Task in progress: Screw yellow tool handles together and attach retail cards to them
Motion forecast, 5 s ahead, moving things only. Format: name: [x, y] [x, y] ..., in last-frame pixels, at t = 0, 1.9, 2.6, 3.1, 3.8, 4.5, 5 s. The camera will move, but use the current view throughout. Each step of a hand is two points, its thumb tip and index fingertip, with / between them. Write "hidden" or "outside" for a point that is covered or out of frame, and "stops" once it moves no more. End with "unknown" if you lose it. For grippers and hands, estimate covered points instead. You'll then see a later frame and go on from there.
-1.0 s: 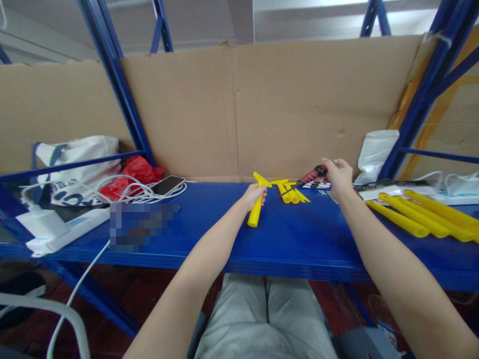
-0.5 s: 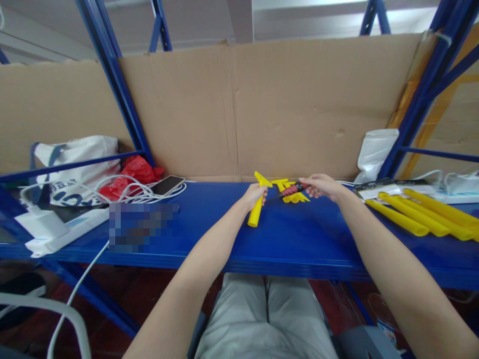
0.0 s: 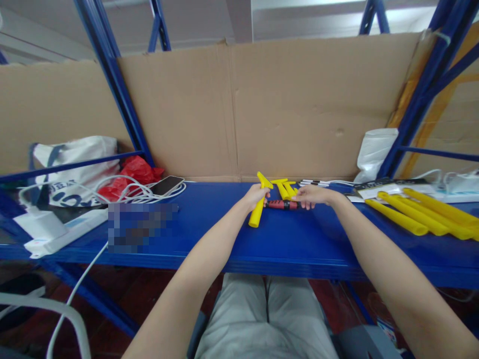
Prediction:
yellow T-shaped tool handle: [259, 203] [276, 185] [277, 184] [277, 183] [275, 178] [276, 178] [275, 182]
left hand: [269, 191]/[271, 190] [276, 201]/[286, 190] [276, 201]/[287, 190] [275, 200]/[285, 189] [271, 194]/[281, 181] [271, 196]/[280, 179] [271, 200]/[282, 181]
right hand: [291, 198]/[297, 203] [310, 196]/[309, 198] [288, 190]/[287, 193] [285, 188]/[286, 190] [285, 182]/[286, 180] stops

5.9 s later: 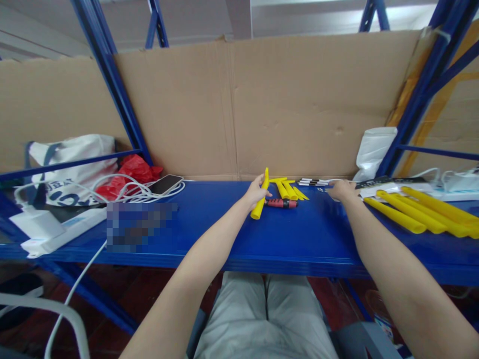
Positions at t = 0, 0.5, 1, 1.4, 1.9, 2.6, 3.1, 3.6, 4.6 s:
yellow T-shaped tool handle: [261, 198] [264, 198] [264, 198] [264, 198] [265, 199] [271, 203] [271, 201] [270, 196] [261, 196]
red and black screwdriver: [277, 202] [277, 202] [277, 202] [277, 202] [277, 202] [277, 202] [277, 202] [277, 202] [284, 185]
left hand: [269, 194]/[266, 173] [271, 194]/[268, 174] [273, 195]/[270, 175] [274, 195]/[270, 174] [274, 195]/[270, 174] [281, 201]/[285, 178] [282, 199]/[286, 175] [279, 191]/[279, 169] [267, 189]/[263, 174]
right hand: [328, 190]/[327, 184] [325, 192]/[322, 190] [326, 192]/[324, 192] [321, 193]/[319, 194] [319, 192]/[314, 192] [291, 179]/[289, 182] [288, 176]/[288, 173] [289, 177]/[289, 175] [292, 173]/[300, 180]

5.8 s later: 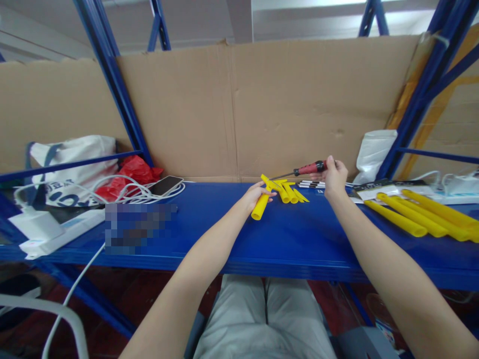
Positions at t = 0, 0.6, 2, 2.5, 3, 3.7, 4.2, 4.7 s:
right hand: [328, 152]/[328, 162] [328, 153]/[328, 162] [316, 156]/[316, 162] [316, 156]/[316, 163] [316, 157]/[318, 164] [318, 157]/[320, 164] [322, 154]/[318, 160] [318, 156]/[320, 165]

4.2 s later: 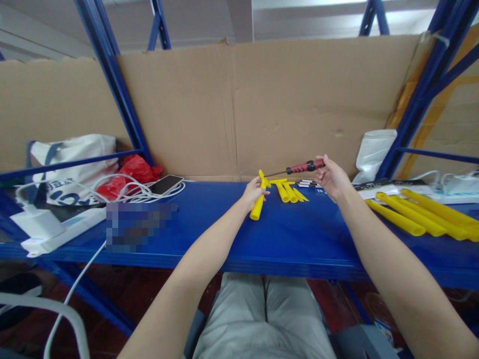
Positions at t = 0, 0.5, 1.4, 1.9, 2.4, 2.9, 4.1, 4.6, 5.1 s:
red and black screwdriver: [299, 168] [297, 167] [298, 169] [297, 167] [298, 170] [297, 169] [303, 171] [296, 183] [280, 197]
right hand: [322, 153]/[318, 159] [318, 156]/[320, 164] [319, 156]/[321, 167] [319, 156]/[320, 165] [319, 156]/[317, 165] [317, 157]/[319, 168] [322, 160]/[325, 167] [308, 169]/[312, 174] [289, 194]/[295, 194]

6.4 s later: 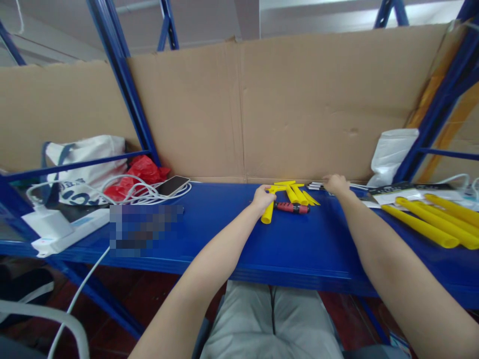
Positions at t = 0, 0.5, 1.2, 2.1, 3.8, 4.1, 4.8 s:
yellow T-shaped tool handle: [269, 205] [270, 204] [270, 202] [267, 201] [256, 190] [250, 186] [257, 183]
black and white retail card: hidden [319, 178] [302, 173] [280, 183] [282, 174] stops
left hand: [275, 199]/[271, 187] [274, 198]/[273, 186] [275, 193]/[276, 189] [273, 185]/[273, 183] [256, 180]/[254, 176] [247, 180]/[246, 174] [257, 177]/[255, 175]
right hand: [324, 184]/[321, 180] [320, 178]/[316, 181] [302, 176]/[300, 176] [292, 184]/[292, 177] [297, 179]/[296, 181] stops

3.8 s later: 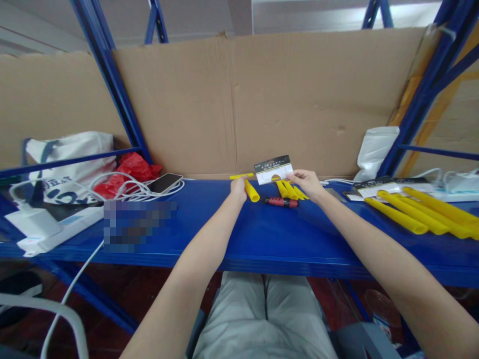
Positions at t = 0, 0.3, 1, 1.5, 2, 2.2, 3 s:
yellow T-shaped tool handle: [249, 186] [243, 182] [249, 179] [280, 188] [284, 197] stops
left hand: [248, 176]/[247, 173] [240, 176]/[239, 170] [249, 173]/[247, 171] [261, 168]/[269, 165] [259, 165]/[271, 164] [259, 161]/[269, 161] [258, 167]/[266, 166]

